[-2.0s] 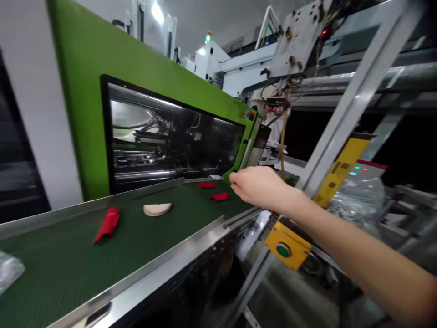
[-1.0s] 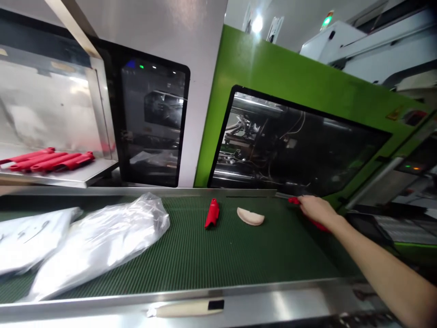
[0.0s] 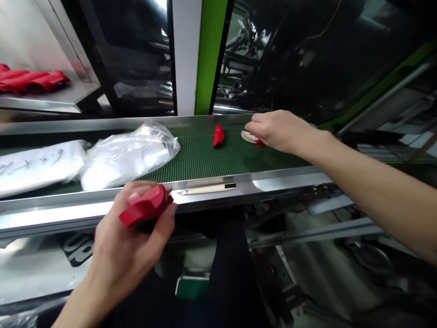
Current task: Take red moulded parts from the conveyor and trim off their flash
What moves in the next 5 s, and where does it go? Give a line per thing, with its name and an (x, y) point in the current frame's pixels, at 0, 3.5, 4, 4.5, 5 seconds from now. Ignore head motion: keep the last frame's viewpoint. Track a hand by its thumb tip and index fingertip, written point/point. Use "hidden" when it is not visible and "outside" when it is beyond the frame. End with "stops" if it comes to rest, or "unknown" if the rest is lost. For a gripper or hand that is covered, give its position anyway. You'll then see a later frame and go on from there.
red moulded plastic shell: (144, 206) hidden hidden (172, 325) outside
red moulded plastic shell: (259, 142) (240, 159) stops
trimming knife with cream handle: (207, 190) (207, 190) (207, 190) (198, 224) (193, 273)
right hand: (255, 132)/(252, 135) outside (248, 220)/(235, 207) (208, 234)/(190, 226) (206, 293)/(174, 293)

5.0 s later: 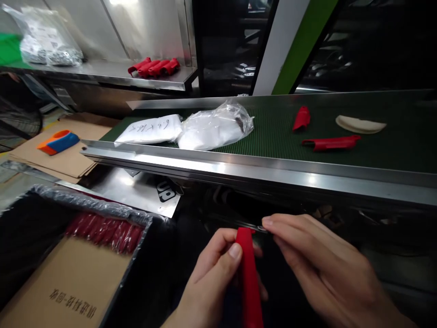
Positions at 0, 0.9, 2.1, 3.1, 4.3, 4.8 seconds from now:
red moulded plastic shell: (249, 278) (246, 282) (228, 248) (241, 268) (228, 303) (228, 310)
trimming knife with cream handle: (263, 230) (259, 240) (267, 257) (278, 217) (282, 245) (279, 246)
left hand: (239, 244)/(254, 251) (236, 246)/(250, 251) (224, 216)/(234, 216) (261, 281)/(258, 265) (231, 255)/(264, 276) (235, 260)/(269, 297)
right hand: (286, 246)/(263, 229) (291, 257)/(263, 242) (292, 271)/(266, 255) (296, 239)/(279, 220) (294, 265)/(269, 253) (292, 256)/(265, 255)

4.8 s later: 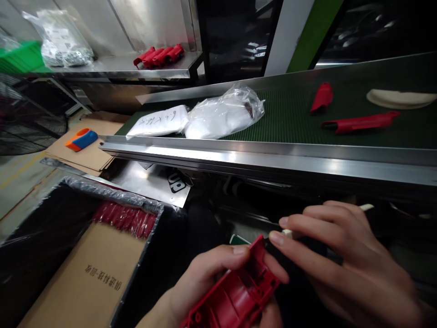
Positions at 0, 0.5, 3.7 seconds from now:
red moulded plastic shell: (234, 292) (227, 291) (285, 126)
red moulded plastic shell: (361, 123) (361, 123) (247, 229)
trimming knife with cream handle: (290, 233) (329, 249) hidden
left hand: (241, 245)/(277, 283) (238, 241)/(279, 292) (244, 192)/(260, 196)
right hand: (304, 245)/(273, 241) (290, 239)/(279, 216) unknown

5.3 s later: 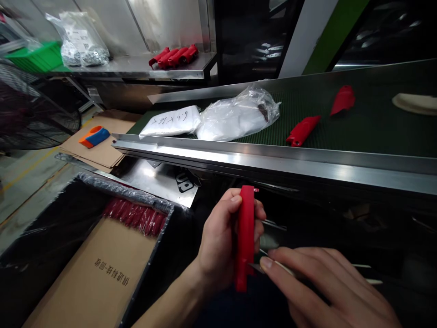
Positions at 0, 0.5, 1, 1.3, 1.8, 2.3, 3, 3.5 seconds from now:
red moulded plastic shell: (245, 237) (245, 233) (255, 246) (263, 261) (271, 265) (284, 275) (290, 270) (280, 284)
trimming knife with cream handle: hidden (270, 250) (305, 245) (317, 238) (319, 238) (337, 218) (313, 232) (322, 246)
left hand: (240, 195)/(252, 201) (237, 193)/(248, 202) (261, 207)/(260, 215) (301, 267)/(273, 250) (307, 269)/(282, 249) (334, 314)/(293, 270) (326, 325)/(303, 280) (278, 255)/(301, 267)

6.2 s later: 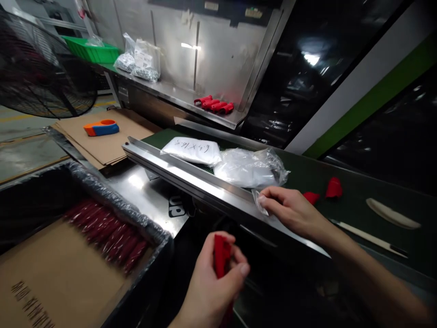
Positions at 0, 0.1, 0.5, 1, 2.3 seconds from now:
red moulded plastic shell: (221, 262) (231, 258) (230, 268) (295, 283) (259, 280)
small clear plastic bag: (260, 201) (254, 247) (257, 277) (252, 286) (241, 263)
left hand: (253, 264)/(235, 246) (268, 267)/(244, 245) (245, 275)/(238, 257) (240, 270)/(237, 260) (242, 276)/(243, 275)
right hand: (258, 197)/(260, 208) (251, 236)/(255, 253) (271, 270)/(271, 280) outside/(328, 321) (279, 308)/(268, 307)

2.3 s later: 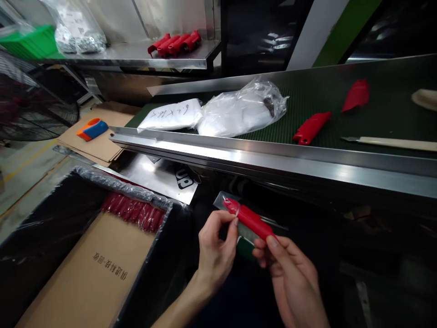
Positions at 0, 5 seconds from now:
right hand: (270, 240)/(263, 241) (254, 118)/(249, 119)

